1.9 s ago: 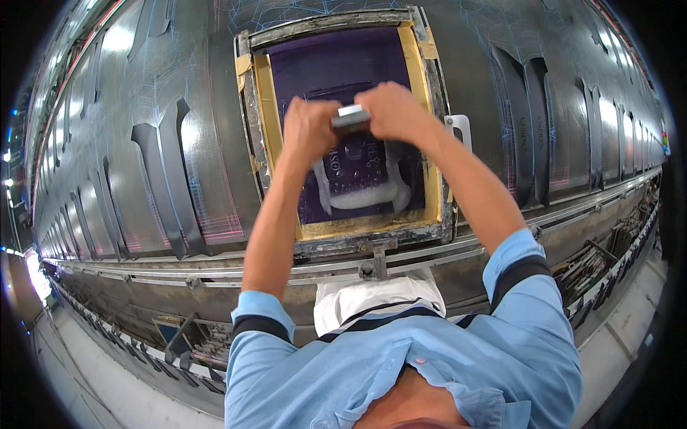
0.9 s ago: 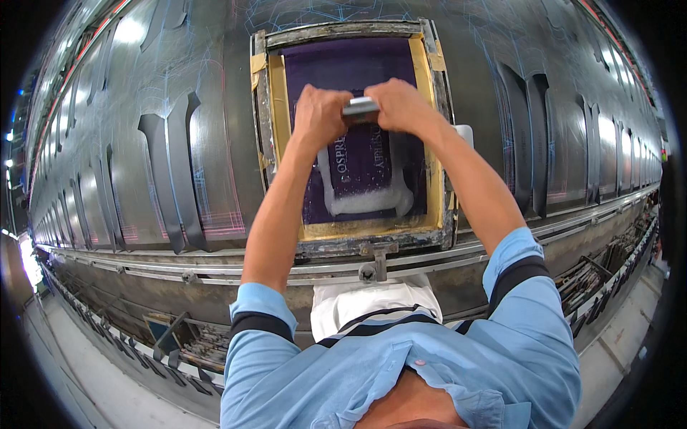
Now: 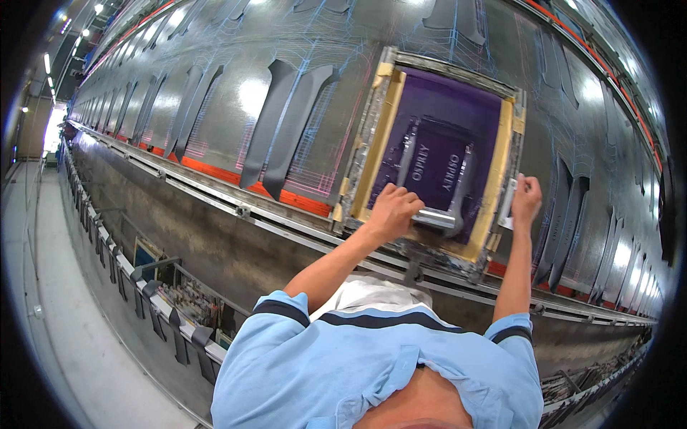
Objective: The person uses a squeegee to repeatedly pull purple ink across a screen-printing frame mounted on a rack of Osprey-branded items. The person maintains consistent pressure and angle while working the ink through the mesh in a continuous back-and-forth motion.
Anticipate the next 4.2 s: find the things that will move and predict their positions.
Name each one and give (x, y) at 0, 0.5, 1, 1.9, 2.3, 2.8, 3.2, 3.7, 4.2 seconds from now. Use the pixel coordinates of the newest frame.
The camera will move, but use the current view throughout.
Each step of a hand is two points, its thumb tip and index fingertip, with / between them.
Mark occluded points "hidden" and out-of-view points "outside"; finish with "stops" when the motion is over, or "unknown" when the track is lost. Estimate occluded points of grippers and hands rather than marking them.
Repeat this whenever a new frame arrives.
metal-handled squeegee: (426, 217) (272, 181) (288, 133) (287, 145) (301, 97) (292, 126) (304, 93) (279, 157) (271, 174)
purple screen-printing frame: (435, 163) (290, 119) (295, 119) (299, 123) (299, 123) (299, 123) (299, 123) (299, 123) (308, 124)
left hand: (404, 214)/(412, 207) (263, 186)/(267, 176) (274, 136)/(280, 129) (280, 145)/(280, 137) (295, 105)/(295, 97) (284, 128)/(282, 121) (298, 98)/(297, 91) (271, 161)/(274, 151) (263, 178)/(267, 167)
right hand: (515, 172)/(516, 181) (368, 119)/(373, 129) (364, 119)/(372, 123) (300, 150)/(301, 145) (311, 105)/(313, 100) (303, 131)/(304, 125) (313, 100)/(316, 94) (289, 147)/(299, 134) (372, 121)/(378, 131)

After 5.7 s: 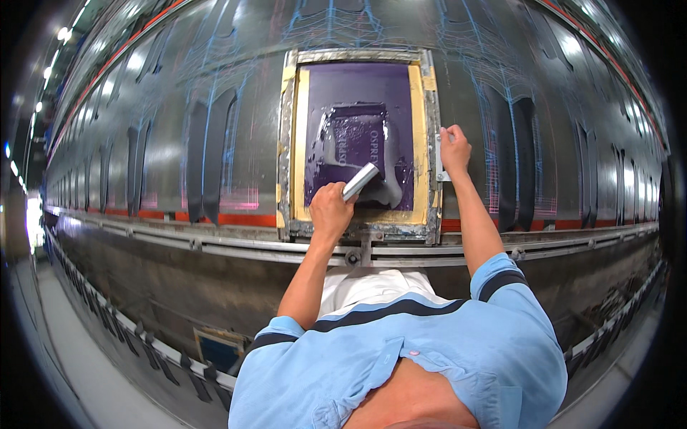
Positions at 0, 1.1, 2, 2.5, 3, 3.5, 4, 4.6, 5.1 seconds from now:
metal-handled squeegee: (353, 188) (361, 122) (358, 109) (363, 188) (362, 222) (354, 146) (365, 215) (361, 196) (352, 129)
left hand: (353, 195)/(344, 189) (351, 130)/(349, 122) (352, 121)/(348, 111) (351, 192)/(350, 184) (347, 229)/(355, 216) (341, 157)/(349, 141) (347, 222)/(360, 209) (354, 204)/(355, 194) (342, 139)/(342, 127)
right hand: (442, 128)/(446, 134) (378, 128)/(376, 121) (375, 118)/(374, 110) (373, 194)/(376, 184) (442, 124)/(445, 128) (442, 128)/(445, 136) (447, 121)/(450, 129) (442, 123)/(443, 127) (410, 113)/(421, 106)

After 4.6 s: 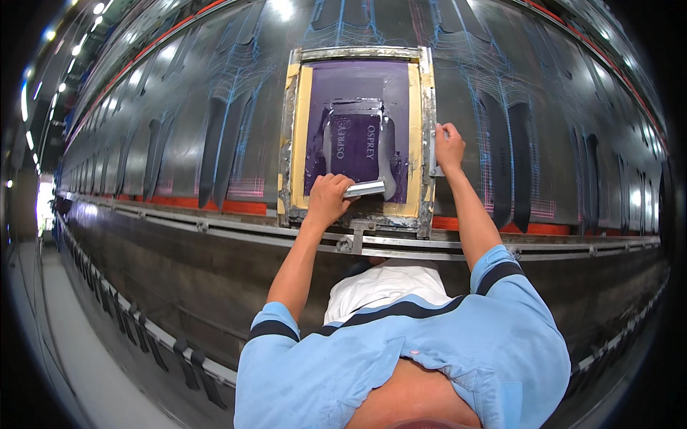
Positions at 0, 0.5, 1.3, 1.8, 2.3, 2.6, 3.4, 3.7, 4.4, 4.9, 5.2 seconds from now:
metal-handled squeegee: (357, 190) (352, 128) (360, 138) (357, 180) (360, 104) (360, 111) (349, 213) (349, 139) (353, 196) (351, 184) (383, 188)
left hand: (352, 197)/(352, 187) (343, 137)/(344, 126) (344, 144)/(350, 134) (344, 184)/(349, 174) (348, 111)/(351, 102) (350, 118)/(353, 110) (336, 224)/(345, 209) (340, 146)/(344, 136) (341, 206)/(348, 191) (338, 180)/(350, 178) (379, 181)/(386, 187)
right hand: (438, 124)/(440, 129) (404, 113)/(416, 107) (375, 145)/(375, 135) (374, 187)/(372, 175) (373, 109)/(375, 102) (373, 116)/(374, 108) (436, 125)/(441, 131) (435, 124)/(439, 131) (433, 122)/(436, 127) (437, 124)/(439, 130) (433, 127)/(437, 134)

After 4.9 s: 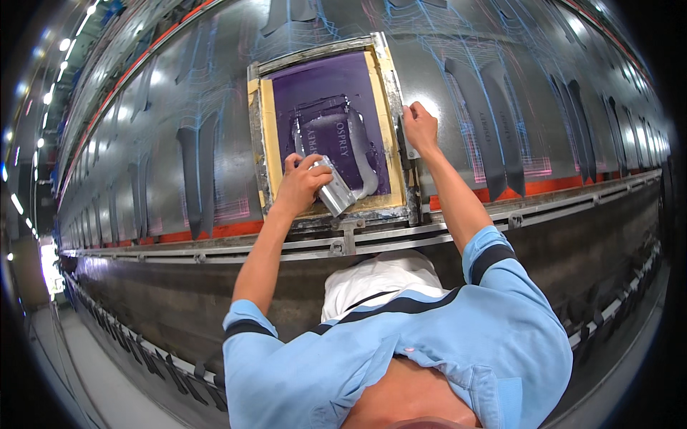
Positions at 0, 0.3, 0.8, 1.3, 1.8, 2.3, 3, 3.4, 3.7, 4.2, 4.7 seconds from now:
metal-handled squeegee: (332, 187) (363, 183) (316, 125) (337, 183) (323, 118) (328, 128) (334, 176) (330, 201) (332, 211) (329, 145) (337, 194)
left hand: (318, 186)/(329, 182) (358, 178)/(366, 182) (310, 137)/(308, 128) (325, 186)/(327, 179) (313, 127)/(314, 121) (318, 135)/(318, 129) (321, 180)/(325, 172) (317, 213)/(320, 198) (320, 220)/(326, 206) (314, 155)/(322, 142) (325, 208)/(326, 197)
right hand: (404, 107)/(408, 112) (401, 112)/(407, 117) (321, 109)/(327, 104) (357, 182)/(352, 175) (335, 122)/(337, 115) (341, 131)/(343, 123) (353, 176)/(346, 168) (407, 106)/(420, 101) (406, 107)/(414, 111) (410, 104)/(418, 111) (400, 106)/(404, 113)

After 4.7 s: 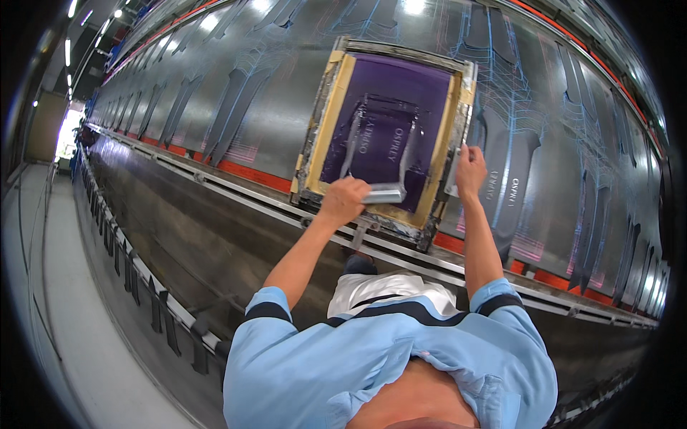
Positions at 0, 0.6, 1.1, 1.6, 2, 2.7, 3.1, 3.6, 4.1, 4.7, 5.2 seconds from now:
metal-handled squeegee: (377, 193) (369, 172) (399, 112) (397, 131) (392, 150) (400, 109) (389, 156) (373, 202) (391, 121) (373, 191) (372, 190)
purple screen-printing frame: (384, 137) (391, 144) (390, 140) (390, 140) (390, 140) (390, 140) (390, 140) (396, 144) (390, 133) (386, 133) (398, 134)
left hand: (360, 200)/(367, 191) (368, 182)/(361, 174) (391, 114)/(392, 110) (381, 130)/(389, 127) (380, 153)/(383, 148) (389, 111)/(392, 107) (377, 156)/(380, 153) (356, 208)/(367, 195) (377, 123)/(388, 116) (357, 197)/(369, 186) (358, 195)/(369, 184)
right hand: (464, 145)/(464, 152) (468, 154)/(473, 159) (406, 121)/(412, 117) (406, 139)/(410, 133) (402, 160)/(405, 155) (408, 119)/(413, 113) (398, 164)/(407, 161) (474, 148)/(478, 156) (473, 147)/(474, 156) (464, 142)/(466, 152) (465, 152)/(466, 153)

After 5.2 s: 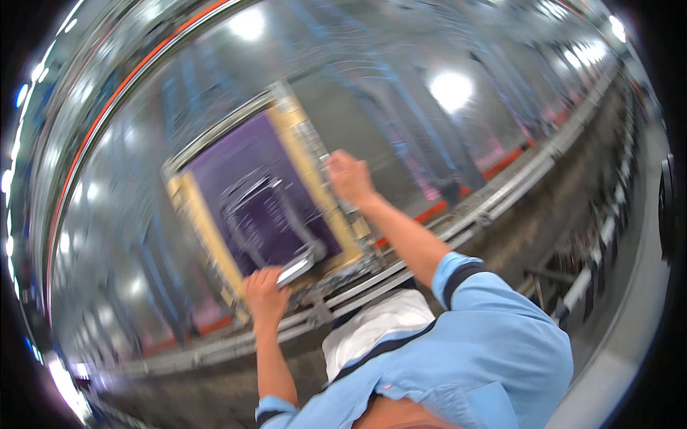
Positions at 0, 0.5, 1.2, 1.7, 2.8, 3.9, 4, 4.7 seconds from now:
metal-handled squeegee: (290, 272) (267, 300) (271, 297) (288, 254) (250, 189) (293, 262) (296, 261) (285, 253)
purple screen-printing frame: (266, 204) (279, 194) (275, 193) (262, 216) (269, 224) (269, 224) (269, 224) (268, 206)
left hand: (284, 285)/(283, 271) (268, 304)/(263, 289) (267, 300)/(268, 290) (282, 263)/(280, 258) (249, 201)/(244, 198) (284, 265)/(281, 260) (286, 266)/(283, 260) (278, 267)/(278, 255)
right hand: (330, 163)/(332, 162) (308, 182)/(313, 178) (305, 187)/(308, 186) (308, 178)/(312, 167) (268, 189)/(263, 182) (304, 249)/(293, 238) (300, 244)/(290, 229) (332, 158)/(340, 161)

